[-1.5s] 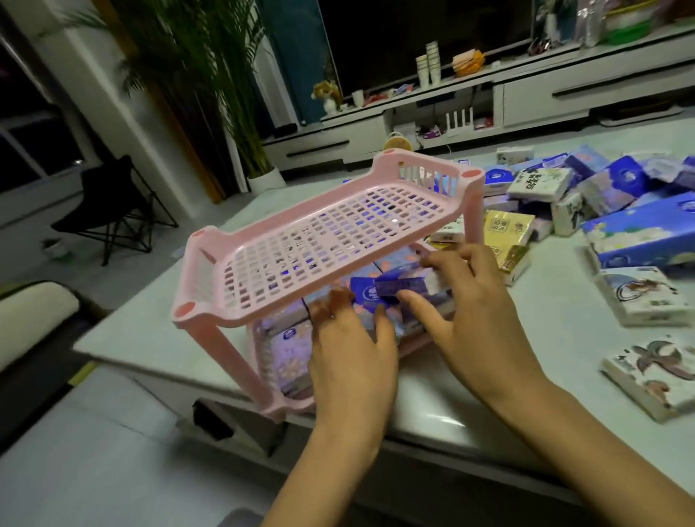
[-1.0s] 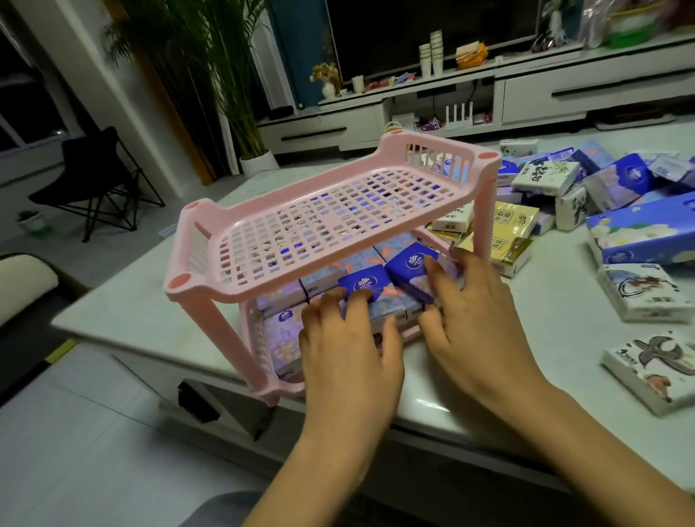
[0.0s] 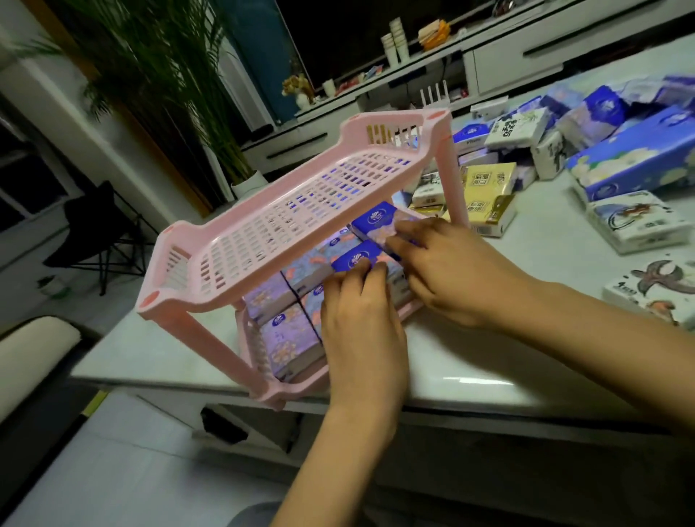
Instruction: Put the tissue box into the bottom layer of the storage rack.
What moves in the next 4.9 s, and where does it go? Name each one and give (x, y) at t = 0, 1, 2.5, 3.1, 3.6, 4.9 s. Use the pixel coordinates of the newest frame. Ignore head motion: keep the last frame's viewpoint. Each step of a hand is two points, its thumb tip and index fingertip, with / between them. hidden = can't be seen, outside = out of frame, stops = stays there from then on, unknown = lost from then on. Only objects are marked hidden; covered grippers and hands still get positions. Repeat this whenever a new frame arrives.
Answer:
dark blue and pastel tissue pack: (382, 225) (379, 226) (414, 252) stops
blue Vinda tissue pack: hidden hidden outside outside (684, 139) (530, 215)
left hand: (381, 291)/(384, 269) (375, 258)/(349, 226) (557, 242)/(565, 236) (600, 216)/(604, 202) outside/(636, 108) (585, 268)/(497, 200)
right hand: (408, 269)/(402, 249) (391, 271)/(395, 250) outside outside (662, 141)/(682, 112) (649, 92)/(644, 99)

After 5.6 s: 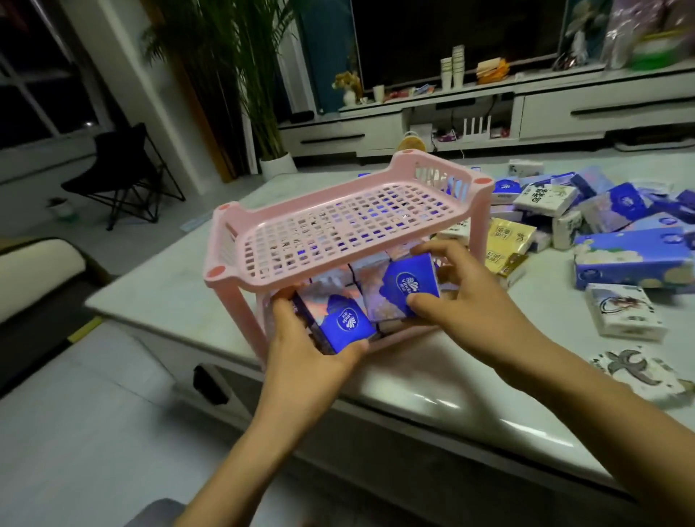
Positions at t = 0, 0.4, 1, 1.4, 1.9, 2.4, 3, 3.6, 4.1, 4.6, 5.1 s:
blue Vinda tissue pack: (335, 316) (323, 338) (343, 356) (327, 380) (313, 395) (300, 321) stops
lavender floral tissue pack: (400, 286) (351, 303) (344, 302) stops
left hand: (380, 343)/(325, 284) (360, 364)/(311, 314) (373, 397)/(320, 295) (303, 393)/(343, 349) (298, 396)/(335, 389) (264, 354)/(243, 302) (304, 354)/(271, 317) (305, 349)/(281, 309) (312, 340)/(284, 304) (307, 344)/(283, 308) (306, 345)/(280, 304)
right hand: (406, 291)/(410, 246) (370, 320)/(361, 309) (344, 312)/(331, 280) (349, 385)/(322, 337) (348, 415)/(315, 363) (285, 348)/(309, 311) (327, 344)/(326, 311) (349, 335)/(346, 303) (350, 329)/(347, 300) (359, 331)/(346, 298) (358, 333)/(346, 299)

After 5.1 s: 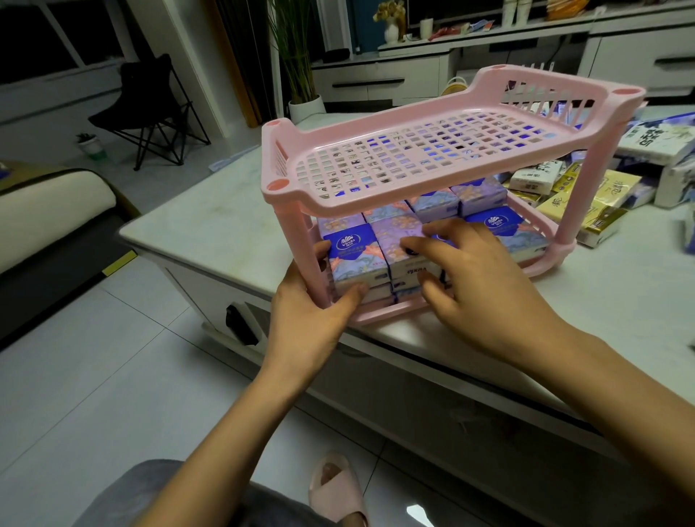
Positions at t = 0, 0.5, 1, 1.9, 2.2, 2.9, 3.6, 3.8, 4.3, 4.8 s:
light blue floral tissue pack: hidden hidden outside outside outside outside (669, 253) (573, 249) (496, 230) (472, 232)
light blue floral tissue pack: hidden hidden outside outside outside outside outside (647, 265) (564, 262) (511, 230)
left hand: (366, 285)/(338, 237) (359, 279)/(276, 231) (616, 306)/(638, 263) outside outside outside (625, 283)/(638, 224) (520, 277)/(548, 222) (465, 264)/(468, 226) (465, 267)/(460, 245)
right hand: (425, 278)/(409, 241) (432, 278)/(411, 229) (674, 213)/(637, 234) outside outside outside outside (660, 307)/(634, 207) (590, 289)/(543, 223) (569, 273)/(517, 216)

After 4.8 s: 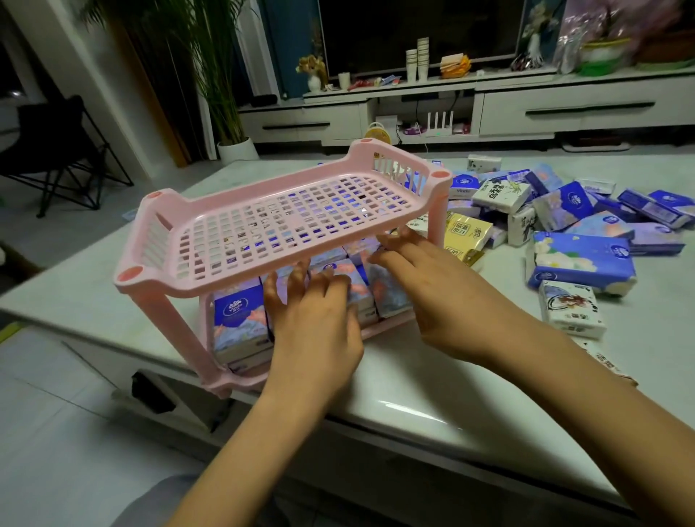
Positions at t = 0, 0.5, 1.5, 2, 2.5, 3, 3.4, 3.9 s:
light blue floral tissue pack: (389, 280) (382, 274) (380, 267) stops
left hand: (348, 320)/(344, 298) (351, 298)/(339, 260) (349, 283)/(333, 239) (352, 289)/(338, 243) (299, 311)/(264, 262) (326, 293)/(307, 266) (502, 323)/(504, 307) (577, 318)/(577, 297)
right hand: (433, 318)/(387, 269) (402, 319)/(372, 279) (354, 264)/(346, 237) (348, 262)/(342, 239) (351, 318)/(332, 263) (357, 313)/(354, 284) (604, 255)/(583, 234) (666, 263)/(676, 210)

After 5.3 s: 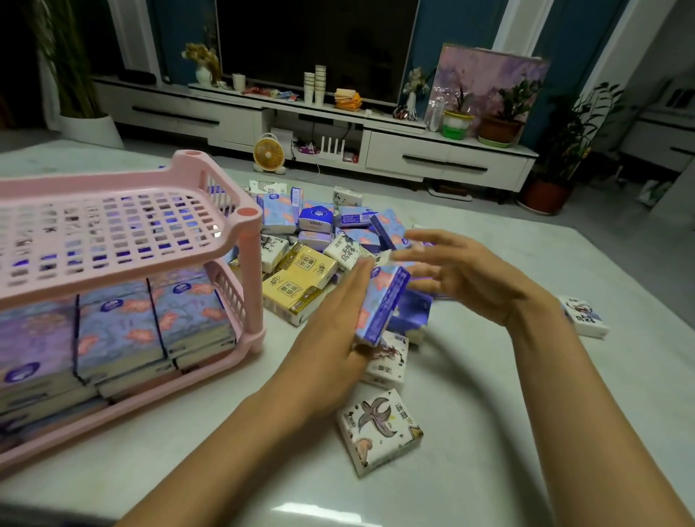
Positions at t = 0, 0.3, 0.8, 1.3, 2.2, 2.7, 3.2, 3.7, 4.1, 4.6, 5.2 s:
light blue floral tissue pack: (381, 303) (367, 321) (326, 367) (104, 392) outside outside outside outside outside outside outside
purple and dark blue tissue pack: hidden (409, 267) (412, 258) (188, 371) (52, 338) (53, 334) (49, 337) (45, 332) (36, 334) (38, 334) (3, 340)
left hand: (380, 325)/(373, 248) (357, 340)/(378, 268) (386, 439)/(345, 308) (141, 449)/(63, 336) outside outside outside outside outside outside (323, 375)/(338, 349)
right hand: (405, 260)/(399, 240) (430, 282)/(411, 241) (420, 240)/(425, 234) (191, 365)/(199, 344) (60, 381)/(64, 308) (57, 389)/(46, 346) (59, 391)/(34, 343) (49, 377)/(25, 334) (44, 382)/(18, 345) (49, 384)/(29, 328) (393, 303)/(378, 289)

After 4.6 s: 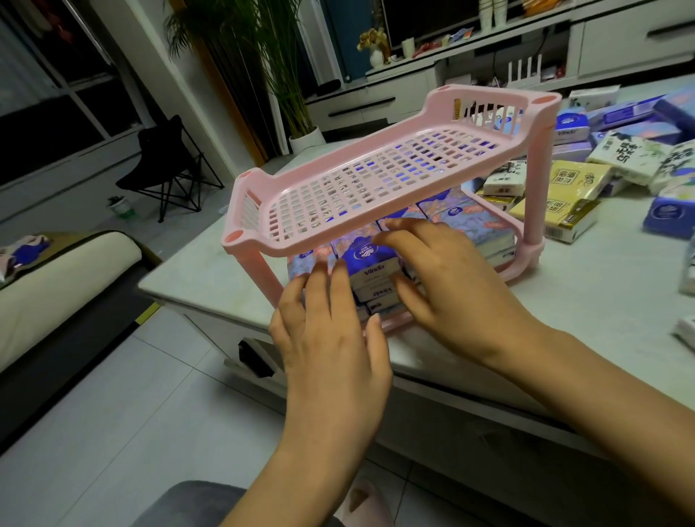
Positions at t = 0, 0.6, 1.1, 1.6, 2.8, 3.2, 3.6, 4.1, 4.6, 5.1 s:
white cartoon tissue pack: outside outside outside outside (626, 241) (456, 253) (428, 232) (417, 229) (413, 233) (413, 233)
lavender floral tissue pack: outside outside outside outside outside (600, 243) (512, 223) (469, 222) (456, 214) (466, 207)
left hand: (373, 316)/(335, 270) (665, 263)/(670, 242) outside outside outside/(607, 184) (504, 266)/(420, 224) (458, 273)/(403, 255) (449, 246)/(393, 244) (407, 268)/(348, 251) (405, 285)/(368, 258)
right hand: (398, 276)/(377, 241) outside outside outside outside (600, 293)/(544, 223) (514, 256)/(473, 193) (493, 252)/(459, 204) (472, 281)/(452, 225) (445, 292)/(425, 240)

